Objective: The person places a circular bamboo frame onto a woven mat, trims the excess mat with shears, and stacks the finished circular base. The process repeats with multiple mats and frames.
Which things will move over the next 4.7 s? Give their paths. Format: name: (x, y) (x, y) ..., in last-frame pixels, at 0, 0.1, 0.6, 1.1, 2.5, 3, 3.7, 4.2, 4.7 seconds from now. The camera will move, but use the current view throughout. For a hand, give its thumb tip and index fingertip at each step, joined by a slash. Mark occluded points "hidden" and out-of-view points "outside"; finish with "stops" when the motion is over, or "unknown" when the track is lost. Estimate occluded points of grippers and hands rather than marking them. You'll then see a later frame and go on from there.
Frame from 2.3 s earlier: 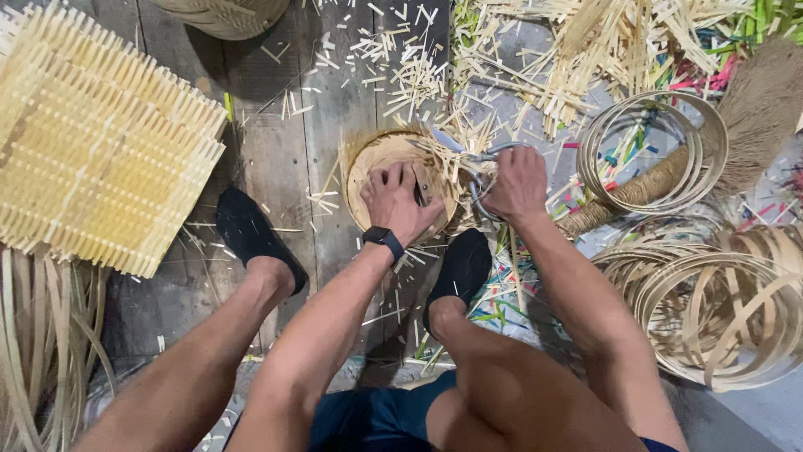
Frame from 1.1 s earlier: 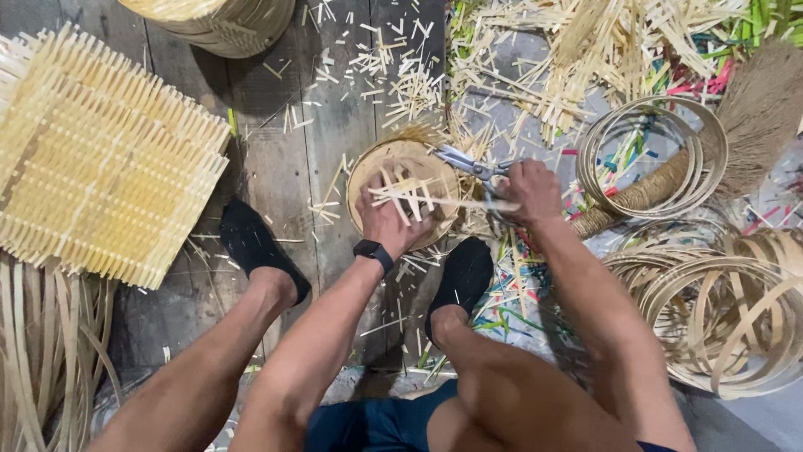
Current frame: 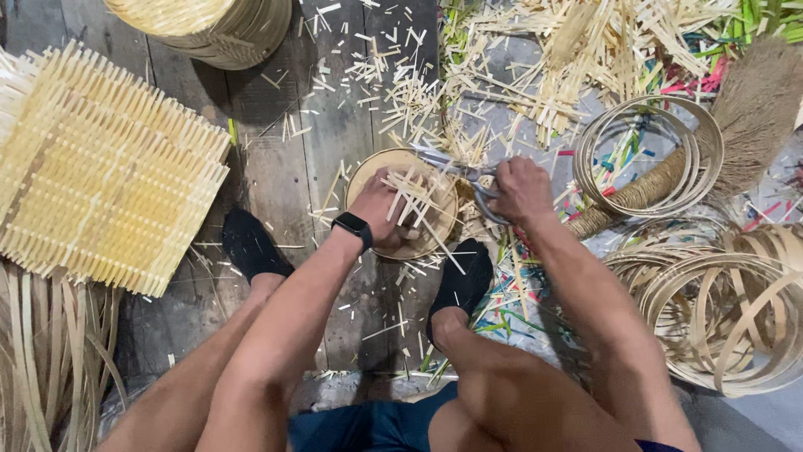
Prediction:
metal shears: (470, 173) (475, 177) (498, 160) (556, 169) stops
round wooden mold with block handle: (401, 203) (400, 205) (403, 208) (408, 201) (439, 202) (414, 232) (416, 223) (421, 198) (416, 184)
round woven bamboo tray: (401, 203) (400, 205) (403, 208) (408, 201) (440, 199) (415, 230) (417, 221) (422, 197) (416, 184)
left hand: (396, 229)/(414, 181) (406, 231)/(418, 187) (393, 240)/(422, 202) (424, 234)/(401, 161) (425, 144)/(408, 145) (414, 178)/(405, 174) (369, 193)/(358, 195) (376, 218)/(382, 218) (392, 226)/(397, 217)
right hand: (489, 190)/(505, 175) (494, 187)/(507, 172) (500, 178)/(516, 172) (455, 222)/(494, 170) (468, 184)/(469, 179) (449, 214)/(456, 212) (464, 211)/(468, 213) (467, 207)/(462, 215) (455, 214)/(453, 222)

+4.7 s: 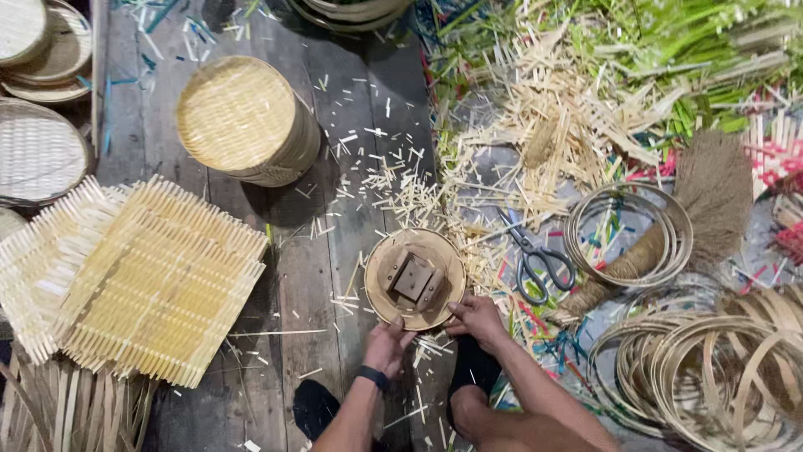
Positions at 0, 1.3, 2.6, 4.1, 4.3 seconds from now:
round wooden mold with block handle: (414, 279) (431, 276) (493, 286) (470, 280) (463, 285)
round woven bamboo tray: (414, 279) (420, 279) (371, 272) (232, 111) (236, 114)
left hand: (396, 319)/(400, 310) (394, 262)/(399, 258) (381, 258)/(361, 243) (250, 173)/(259, 158) (249, 166)/(256, 148)
right hand: (452, 303)/(450, 311) (449, 285)/(455, 268) (506, 284)/(507, 269) (482, 284)/(488, 268) (471, 283)/(474, 267)

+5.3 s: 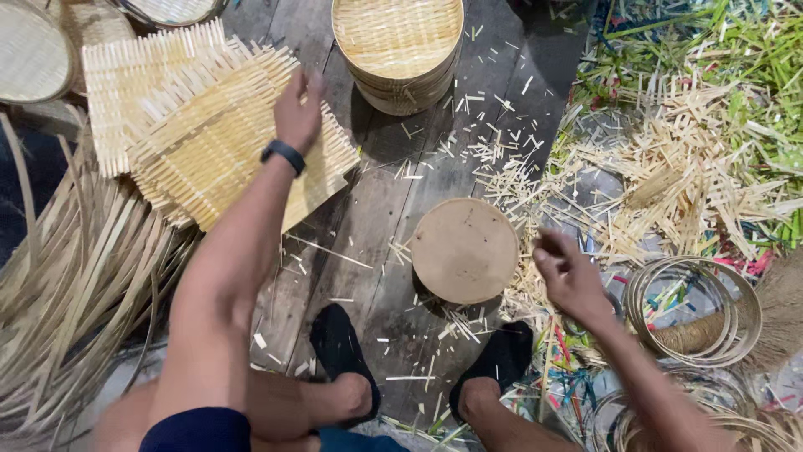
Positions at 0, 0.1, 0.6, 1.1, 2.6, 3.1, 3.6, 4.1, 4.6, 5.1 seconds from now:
round woven bamboo tray: (398, 25) (398, 25) (393, 24) (394, 30) hidden (382, 54) stops
thin bamboo hoop: hidden hidden hidden hidden hidden hidden hidden hidden (499, 253) (458, 236)
left hand: (318, 77)/(299, 68) (311, 41)/(296, 38) (320, 14)/(338, 33) (321, 6)/(323, 14) (409, 237)/(391, 223) (410, 241)/(403, 232) (375, 223)/(352, 203) (482, 212)/(500, 213) (406, 194)/(418, 219) (401, 211)/(398, 207)
right hand: (538, 255)/(543, 233) (537, 225)/(540, 196) (452, 2)/(443, 11) (454, 19)/(464, 9) (497, 267)/(506, 253) (516, 271)/(534, 264) (678, 352)/(673, 349) (605, 343)/(600, 322) (608, 219)/(564, 234) (515, 250)/(522, 240)

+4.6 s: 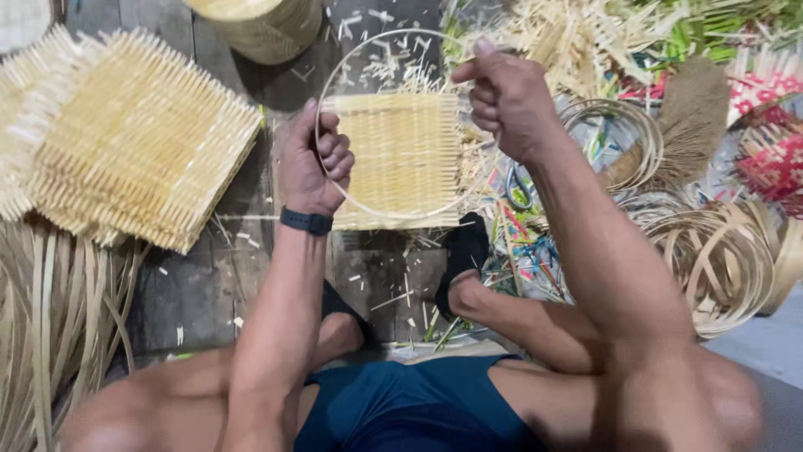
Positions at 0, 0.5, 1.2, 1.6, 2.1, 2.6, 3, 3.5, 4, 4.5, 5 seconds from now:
woven bamboo mat: (391, 161) (391, 161) (391, 161) (391, 161) (391, 161) (394, 166) (403, 168) (396, 178) (397, 177) (393, 179) (403, 160)
thin bamboo hoop: (408, 124) (388, 149) (388, 165) (391, 172) (391, 175) (391, 172) (398, 172) (394, 168) (395, 170) (393, 171) (406, 157)
left hand: (305, 103)/(326, 123) (326, 144)/(323, 142) (335, 169)/(329, 164) (339, 175)/(331, 169) (338, 180)/(333, 176) (382, 122)/(380, 108) (388, 117)/(387, 108) (387, 111)/(384, 123) (387, 110)/(374, 130) (375, 115)/(364, 137) (411, 138)/(388, 123)
right hand: (479, 44)/(457, 84) (442, 141)/(446, 131) (440, 158)/(444, 152) (443, 160)/(447, 152) (442, 164)/(447, 160) (362, 232)/(361, 185) (374, 229)/(365, 186) (407, 113)/(407, 116) (417, 108)/(425, 137) (419, 108)/(427, 140) (569, 106)/(587, 113)

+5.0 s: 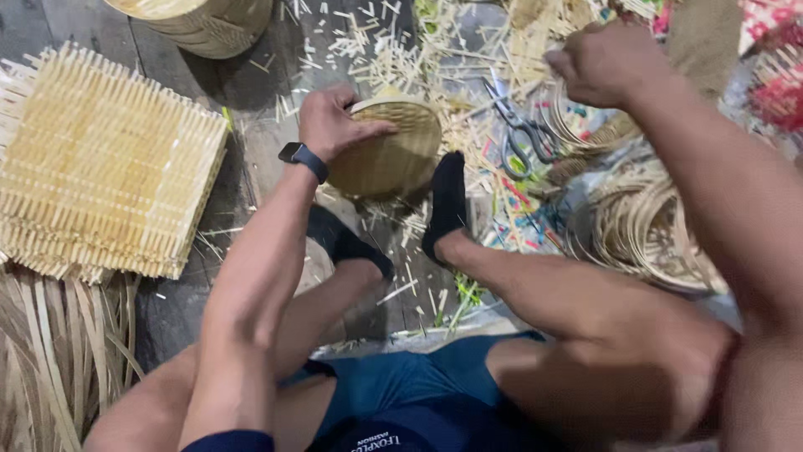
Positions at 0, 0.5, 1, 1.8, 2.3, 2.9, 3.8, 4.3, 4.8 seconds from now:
metal shears: (514, 123) (507, 141) (505, 184) (463, 165) (459, 151) (449, 148) (445, 153) (444, 158) (456, 152)
round wooden mold with block handle: hidden (348, 200) (352, 181) (380, 177) (388, 175) (394, 177) (381, 186) stops
woven bamboo mat: (381, 148) (351, 197) (354, 180) (381, 178) (387, 179) (392, 178) (381, 184) stops
thin bamboo hoop: (381, 149) (348, 198) (352, 181) (380, 177) (387, 177) (393, 177) (380, 184) stops
left hand: (384, 128)/(356, 113) (314, 243)/(317, 215) (388, 200)/(351, 149) (420, 189)/(389, 152) (417, 203)/(402, 156) (411, 204)/(378, 144) (382, 223)/(398, 158) (394, 207)/(378, 151) (392, 219)/(406, 165)
right hand: (560, 63)/(583, 67) (512, 184)/(532, 162) (488, 207)/(503, 195) (477, 180)/(484, 166) (472, 169)/(489, 149) (472, 156)/(478, 142) (448, 161)/(467, 141) (472, 155)/(476, 145) (470, 166)/(489, 148)

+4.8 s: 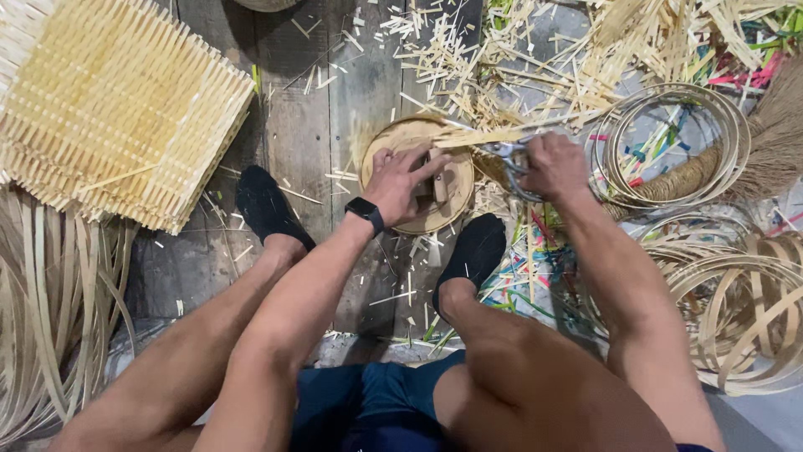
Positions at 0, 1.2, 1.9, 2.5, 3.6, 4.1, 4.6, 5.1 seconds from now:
metal shears: (504, 149) (486, 140) (500, 151) (515, 142) (549, 124) stops
round wooden mold with block handle: (418, 176) (421, 173) (419, 174) (418, 180) (420, 190) (426, 194) (418, 196) (425, 162)
woven bamboo mat: (418, 175) (421, 172) (419, 174) (418, 180) (420, 189) (426, 193) (418, 195) (425, 162)
thin bamboo hoop: (418, 175) (421, 173) (419, 174) (418, 180) (420, 189) (426, 193) (418, 195) (425, 162)
left hand: (419, 209)/(449, 158) (433, 212)/(428, 131) (442, 216)/(445, 151) (420, 227)/(452, 170) (417, 131)/(404, 127) (428, 142)/(421, 131) (378, 175)/(372, 169) (390, 200)/(399, 199)
right hand: (515, 168)/(542, 153) (503, 171)/(523, 144) (519, 160)/(534, 143) (516, 166)/(542, 154) (467, 166)/(472, 157) (467, 168)/(473, 169) (467, 195)/(471, 196) (464, 192)/(461, 201)

